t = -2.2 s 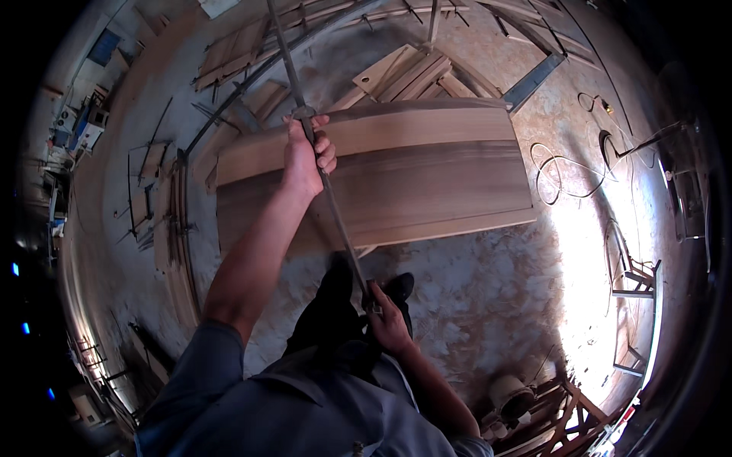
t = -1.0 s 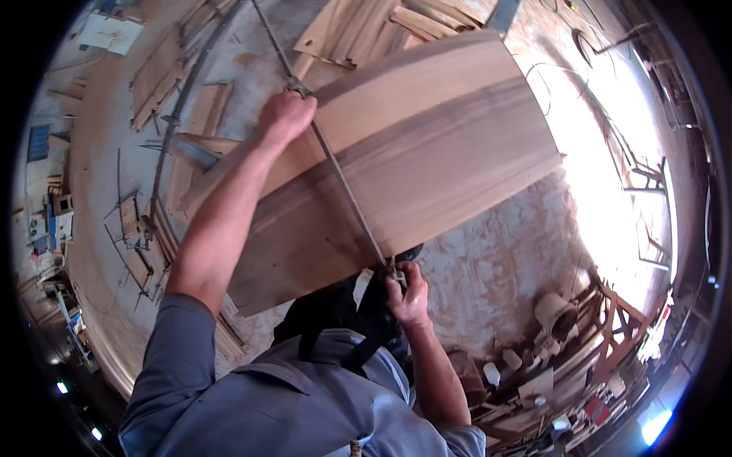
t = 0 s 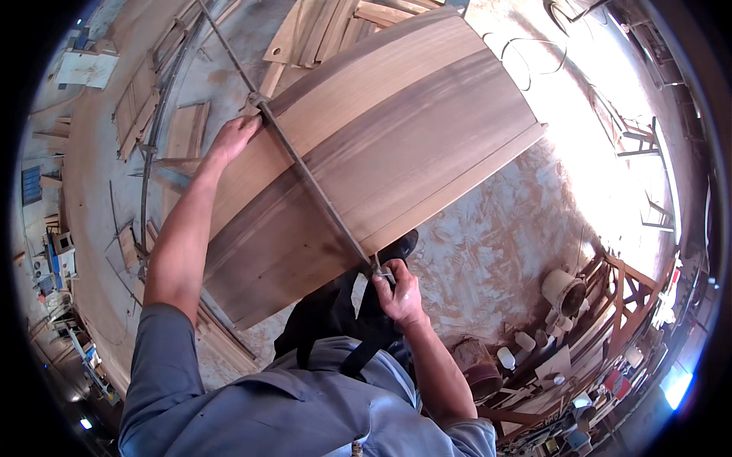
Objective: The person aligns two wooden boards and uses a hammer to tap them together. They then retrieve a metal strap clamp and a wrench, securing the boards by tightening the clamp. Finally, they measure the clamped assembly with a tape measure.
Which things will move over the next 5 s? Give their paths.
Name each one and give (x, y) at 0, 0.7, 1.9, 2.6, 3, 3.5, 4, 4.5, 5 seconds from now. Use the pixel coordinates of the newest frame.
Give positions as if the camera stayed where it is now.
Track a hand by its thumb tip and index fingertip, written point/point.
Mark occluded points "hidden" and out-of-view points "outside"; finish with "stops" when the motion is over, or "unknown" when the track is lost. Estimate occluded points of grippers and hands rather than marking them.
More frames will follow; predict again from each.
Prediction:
long metal bar clamp: (292, 152) (305, 152) (299, 144) (302, 152) (303, 161) (310, 162) (313, 154) (305, 138) (305, 138)
metal ring wrench: (388, 275) (413, 272) (414, 271) (407, 272) (404, 271) (410, 268) (448, 251) (350, 146) (310, 146)
left hand: (257, 119)/(255, 120) (271, 131)/(270, 131) (258, 109)/(262, 106) (272, 105)/(284, 101) (295, 103)/(292, 107) (288, 94)/(279, 84) (287, 108)/(260, 86) (307, 168)/(301, 151) (306, 187)/(304, 170)
right hand: (374, 278)/(385, 270) (401, 276)/(408, 271) (406, 269)/(408, 274) (398, 274)/(403, 270) (397, 271)/(402, 270) (401, 269)/(406, 270) (439, 257)/(442, 262) (342, 140)/(343, 146) (305, 134)/(299, 146)

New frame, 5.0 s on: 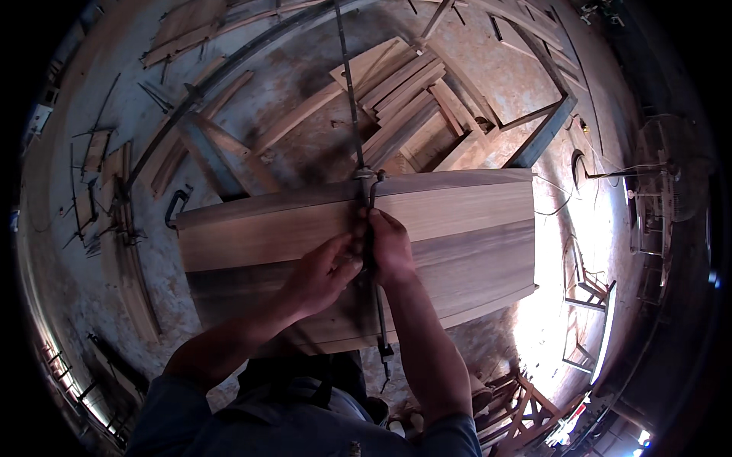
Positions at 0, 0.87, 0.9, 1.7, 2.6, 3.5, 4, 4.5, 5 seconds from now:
long metal bar clamp: (366, 206) (363, 210) (363, 210) (362, 210) (361, 207) (356, 216) (351, 218) (352, 220) (361, 224)
metal ring wrench: (371, 223) (317, 189) (319, 189) (315, 160) (376, 243) (376, 241) (370, 236) (364, 229) (361, 220)
left hand: (355, 262)/(354, 240) (304, 204)/(301, 197) (305, 203)/(301, 196) (301, 165)/(286, 161) (377, 255)/(353, 250) (372, 251)/(348, 256) (367, 250)/(343, 252) (362, 242)/(336, 246) (354, 235)/(332, 242)
right hand: (373, 210)/(360, 215) (371, 355)/(381, 344) (371, 355)/(381, 344) (370, 354)/(381, 340) (373, 367)/(393, 347) (374, 365)/(384, 350) (374, 374)/(378, 364) (384, 370)/(387, 366) (367, 368)/(378, 361)

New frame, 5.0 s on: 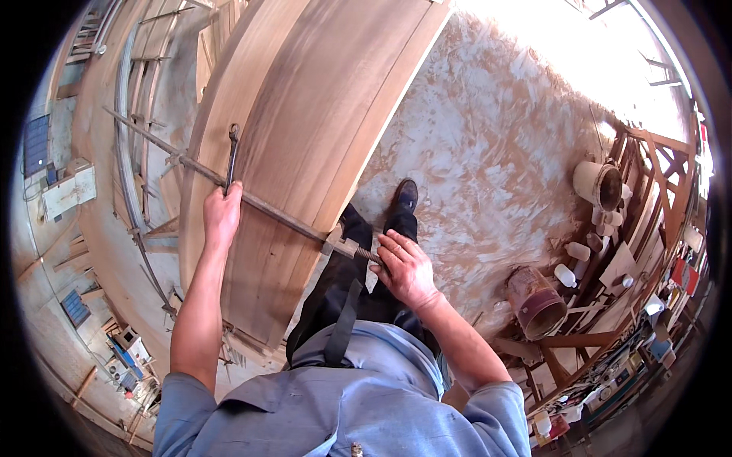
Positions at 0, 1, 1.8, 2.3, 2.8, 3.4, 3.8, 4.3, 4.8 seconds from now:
long metal bar clamp: (215, 178) (220, 177) (221, 172) (225, 171) (226, 171) (219, 176) (217, 179) (222, 177) (207, 205)
metal ring wrench: (231, 169) (253, 166) (258, 166) (260, 167) (260, 166) (253, 171) (250, 173) (250, 166) (411, 271)
left hand: (236, 183)/(236, 203) (253, 181)/(254, 199) (258, 183)/(260, 200) (258, 181)/(259, 197) (257, 183)/(257, 198) (253, 183)/(253, 200) (250, 186)/(247, 204) (252, 181)/(249, 198) (391, 290)/(398, 268)
right hand: (375, 267)/(382, 250) (383, 284)/(388, 276) (408, 234)/(401, 246) (417, 227)/(414, 236) (406, 244)/(407, 254) (388, 264)/(393, 255) (384, 268)/(385, 258) (381, 262)/(383, 249) (410, 281)/(398, 275)

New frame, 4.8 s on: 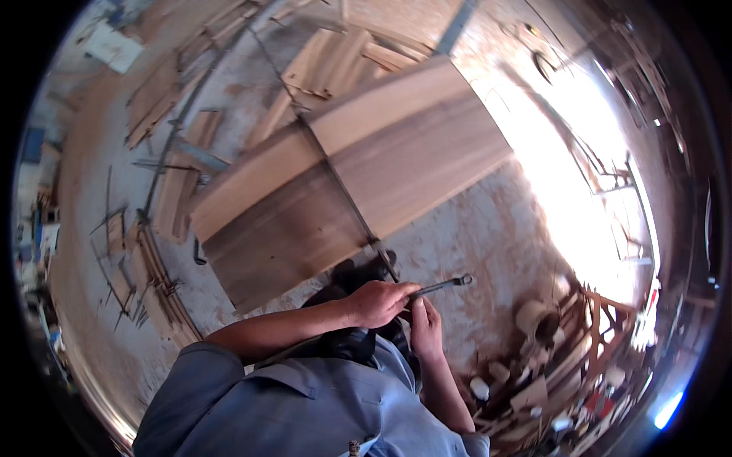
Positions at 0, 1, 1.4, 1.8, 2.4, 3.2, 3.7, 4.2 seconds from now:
metal ring wrench: (426, 290) (479, 393) (508, 419) (521, 436) (551, 431) hidden hidden hidden
yellow tape measure: hidden (596, 383) (596, 383) (596, 383) (596, 383) (573, 370) (550, 358) (496, 333)
left hand: (404, 299)/(416, 286) (320, 213)/(323, 194) (395, 195)/(395, 177) (493, 215)/(496, 202) (541, 312)/(545, 300) (513, 371)/(509, 357) (570, 377)/(585, 363) (526, 368)/(512, 355)
right hand: (418, 299)/(404, 296) (482, 388)/(479, 389) (507, 419)/(505, 417) (519, 434)/(517, 432) (545, 443)/(545, 443) (598, 373)/(600, 373) (576, 369)/(568, 362) (521, 358)/(511, 355)

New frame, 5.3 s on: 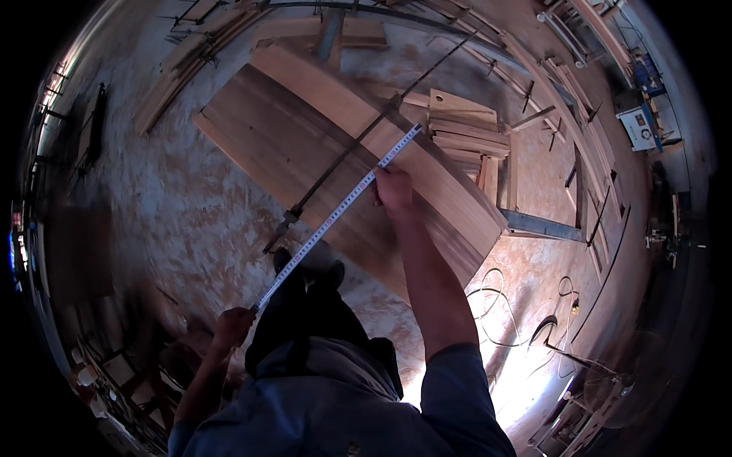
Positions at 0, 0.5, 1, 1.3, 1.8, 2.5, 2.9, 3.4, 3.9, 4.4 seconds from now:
yellow tape measure: (248, 314) (253, 316) (256, 311) (257, 314) (257, 315) (265, 320) (286, 321) (216, 379) (224, 409) (206, 442)
left hand: (251, 315)/(251, 319) (255, 312)/(256, 316) (258, 305)/(257, 313) (259, 308)/(259, 315) (259, 307)/(259, 315) (266, 316)/(265, 319) (277, 322)/(278, 319) (196, 373)/(206, 363) (205, 417)/(208, 411) (191, 451)/(196, 455)
right hand: (376, 167)/(372, 179) (369, 158)/(377, 165) (400, 132)/(405, 120) (402, 130)/(409, 115) (398, 130)/(408, 116) (440, 123)/(439, 119) (325, 270)/(323, 267) (272, 321)/(275, 319) (230, 316)/(232, 307) (228, 329)/(235, 321)

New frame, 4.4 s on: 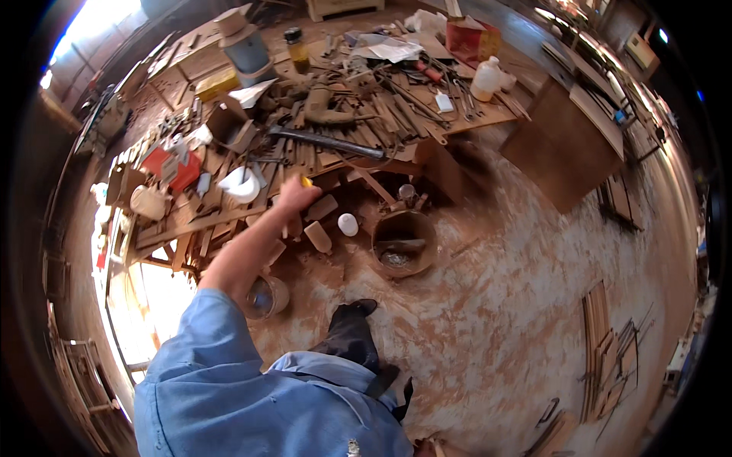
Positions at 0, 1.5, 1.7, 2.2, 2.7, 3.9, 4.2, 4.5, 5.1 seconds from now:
left hand: (313, 190)/(300, 180) (487, 283)/(490, 272) (525, 409)/(534, 401) outside outside outside outside outside outside
right hand: (427, 437)/(426, 433) outside outside outside outside outside outside outside outside

